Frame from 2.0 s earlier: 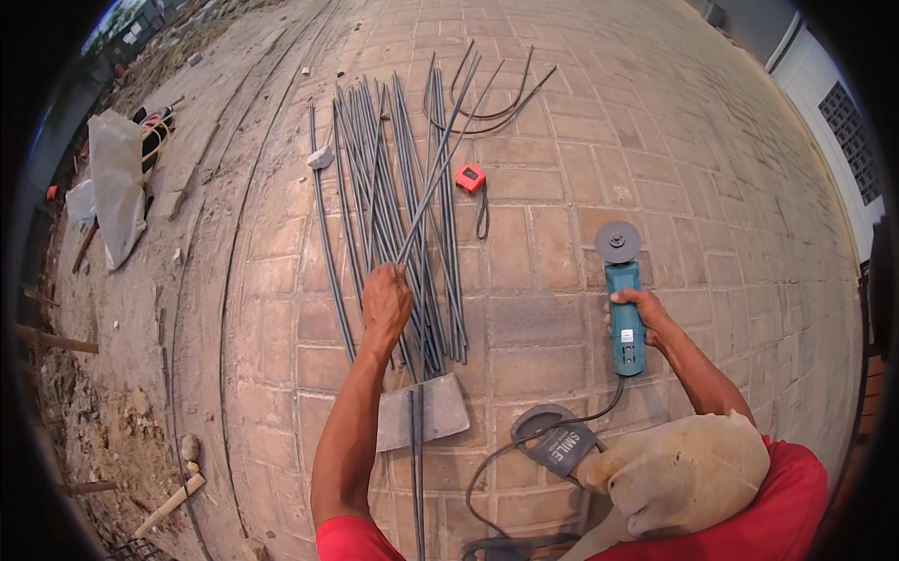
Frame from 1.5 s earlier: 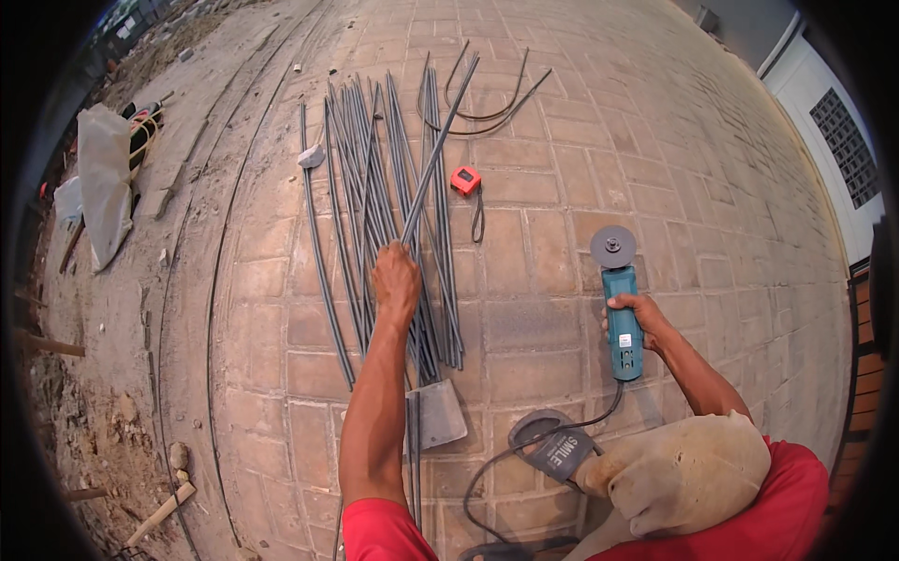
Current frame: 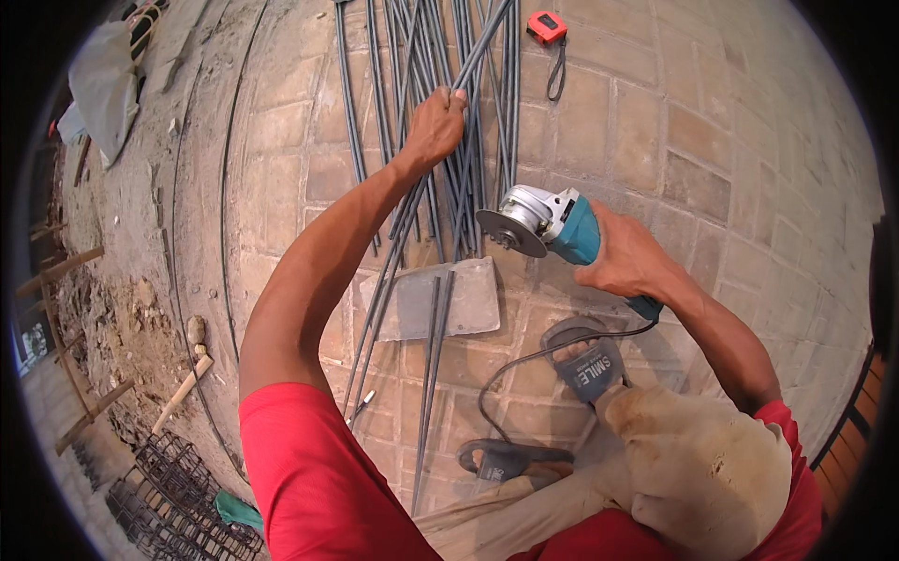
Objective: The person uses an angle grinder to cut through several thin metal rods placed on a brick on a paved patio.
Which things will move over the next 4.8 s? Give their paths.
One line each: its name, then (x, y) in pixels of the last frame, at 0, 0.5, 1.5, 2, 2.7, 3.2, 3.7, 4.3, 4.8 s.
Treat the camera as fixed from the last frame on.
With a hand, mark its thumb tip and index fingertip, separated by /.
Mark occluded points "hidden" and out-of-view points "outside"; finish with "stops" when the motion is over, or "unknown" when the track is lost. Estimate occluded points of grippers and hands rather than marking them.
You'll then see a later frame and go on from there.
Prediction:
teal angle grinder: (559, 231) (477, 243) (507, 236) (604, 227) (506, 220) (488, 227) (489, 218) (488, 211) (481, 209)
pair of long bent metal rods: (414, 194) (409, 210) (413, 204) (402, 232) (363, 341) stops
short metal rod: (464, 77) (467, 80) (475, 64) (394, 13) (306, 77) stops
left hand: (462, 87)/(454, 108) (464, 92)/(457, 111) (464, 91)/(465, 108) (371, 76)/(365, 85) (372, 340)/(368, 340) (378, 336)/(371, 338) stops
right hand: (585, 267)/(585, 214) (512, 275)/(518, 232) (539, 275)/(548, 232) (599, 259)/(604, 207) (512, 257)/(521, 198) (494, 263)/(500, 203) (493, 254)/(500, 191) (491, 246)/(491, 180) (485, 243)/(481, 180)

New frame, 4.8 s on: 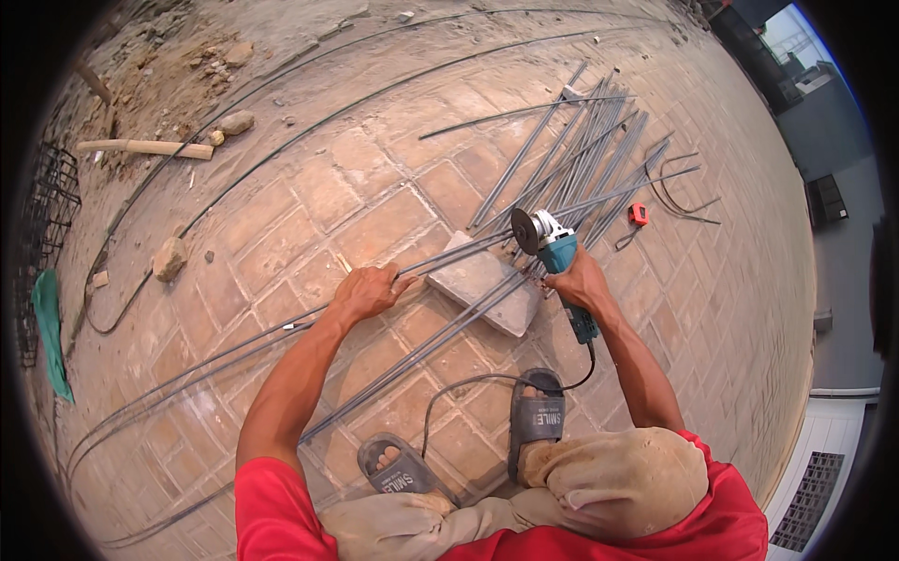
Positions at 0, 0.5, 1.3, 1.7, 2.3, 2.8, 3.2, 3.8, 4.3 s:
teal angle grinder: (559, 259) (558, 256) (556, 251) (560, 259) (561, 255) (563, 257) (573, 250) (571, 232) (561, 216)
pair of long bent metal rods: (393, 276) (378, 282) (378, 279) (385, 282) (387, 280) (384, 281) (396, 273) (364, 288) (352, 287)
left hand: (413, 279)/(390, 280) (412, 276)/(390, 277) (414, 275)/(391, 274) (415, 278)/(392, 277) (416, 277)/(393, 275) (416, 278)/(393, 275) (425, 272)/(400, 269) (433, 275)/(410, 274) (431, 267)/(411, 266)
right hand: (551, 278)/(567, 247) (553, 272)/(560, 247) (552, 269)/(568, 239) (553, 277)/(569, 244) (553, 274)/(571, 243) (552, 273)/(568, 245) (560, 266)/(575, 240) (570, 253)/(573, 236) (563, 237)/(566, 221)

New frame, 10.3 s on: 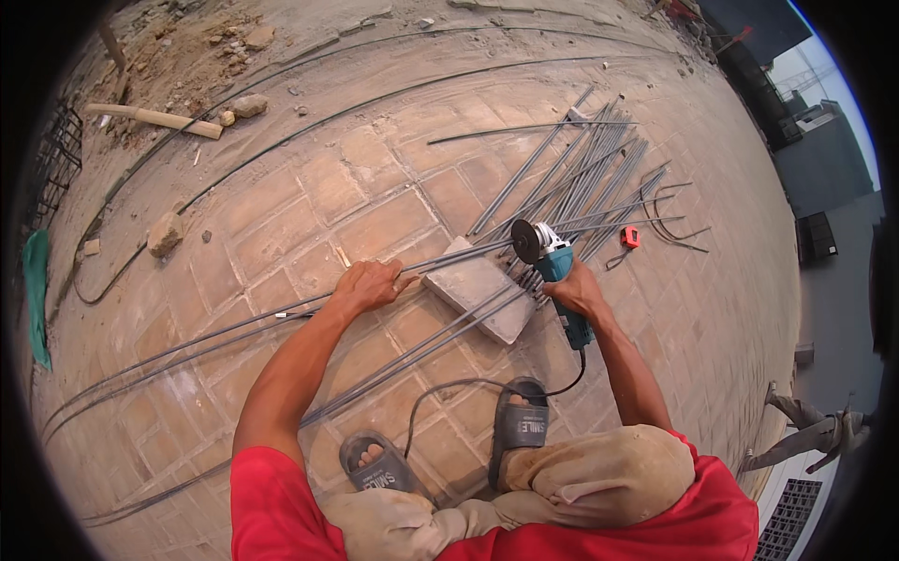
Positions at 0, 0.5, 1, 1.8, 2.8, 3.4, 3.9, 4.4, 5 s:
teal angle grinder: (555, 269) (551, 269) (597, 294) (613, 355) (610, 360) (605, 348) (612, 351) (612, 352) (619, 347)
pair of long bent metal rods: (382, 278) (380, 278) (379, 280) (316, 321) (363, 380) (322, 410) (331, 417) (335, 415) (323, 422)
left hand: (413, 278)/(391, 274) (408, 280)/(386, 277) (409, 281)/(383, 277) (336, 324)/(318, 319) (337, 325)/(326, 304) (326, 407)/(315, 412) (333, 406)/(325, 420) (336, 411)/(325, 419) (319, 419)/(312, 432)
right hand: (547, 286)/(560, 262) (542, 286)/(556, 261) (590, 297)/(589, 297) (608, 353)/(601, 354) (605, 358)/(600, 359) (600, 346)/(593, 348) (607, 348)/(599, 349) stops

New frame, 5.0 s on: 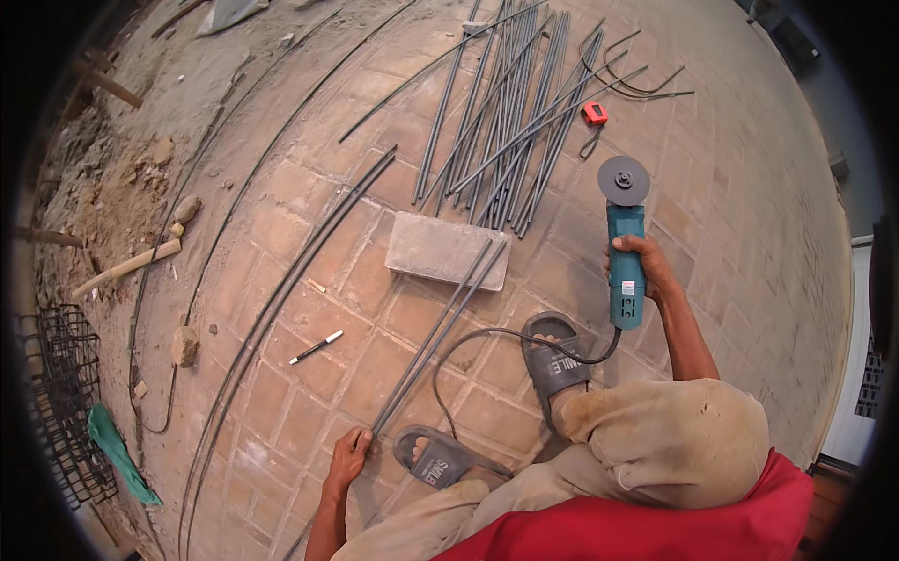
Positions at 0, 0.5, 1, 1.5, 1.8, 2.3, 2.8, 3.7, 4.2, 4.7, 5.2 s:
teal angle grinder: (625, 241) (627, 246) (637, 249) (643, 245) (659, 248) (683, 285) (691, 284) (700, 339) (694, 336) stops
pair of long bent metal rods: (371, 435) (350, 465) (355, 429) (427, 269) (522, 148) (552, 78) (551, 129) (551, 129) (551, 129) (530, 131) (539, 114)
short metal rod: (537, 123) (537, 123) (537, 123) (537, 123) (537, 123) (537, 123) (537, 123) (552, 118) (563, 81) (520, 83) (528, 77)
left hand: (368, 433)/(370, 446) (346, 481)/(336, 484) (348, 454)/(334, 461) (430, 272)/(406, 301) (510, 150)/(483, 188) (540, 83)/(524, 101) (518, 117)/(508, 105) (537, 131)/(527, 125) (537, 107)/(519, 116) (501, 121)/(472, 124) (508, 113)/(489, 125)
right hand: (617, 245)/(610, 248) (619, 247)/(614, 248) (631, 249)/(627, 248) (638, 245)/(632, 245) (655, 247)/(650, 246) (677, 285)/(672, 286) (686, 282)/(678, 285) (698, 340)/(690, 339) (692, 336)/(683, 333) stops

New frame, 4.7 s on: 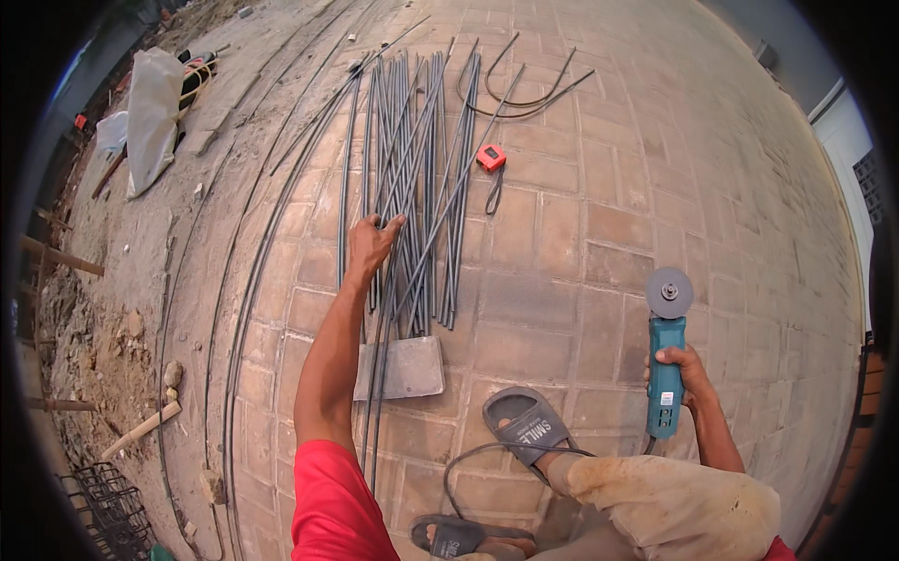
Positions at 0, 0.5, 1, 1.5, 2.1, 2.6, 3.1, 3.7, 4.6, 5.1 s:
teal angle grinder: (667, 352) (664, 351) (662, 350) (664, 346) (661, 347) (652, 340) (655, 343) (658, 343) (654, 343) (617, 331)
pair of long bent metal rods: (385, 259) (391, 232) (391, 220) (392, 208) (390, 206) (385, 212) (384, 203) (396, 204) (393, 217) (393, 238)
short metal rod: (409, 161) (415, 149) (420, 142) (422, 138) (420, 137) (422, 139) (421, 139) (427, 135) (425, 142) (418, 168)
left hand: (399, 214)/(378, 226) (405, 201)/(395, 218) (411, 192)/(404, 208) (414, 186)/(408, 202) (410, 185)/(404, 200) (408, 190)/(407, 203) (409, 184)/(411, 195) (414, 186)/(411, 200) stops
right hand: (661, 357)/(653, 356) (660, 357)/(653, 350) (657, 358)/(652, 350) (658, 352)/(653, 346) (656, 353)/(651, 348) (646, 347)/(642, 342) (650, 350)/(646, 344) (653, 349)/(648, 345) (648, 346)/(644, 344) (611, 342)/(612, 326)

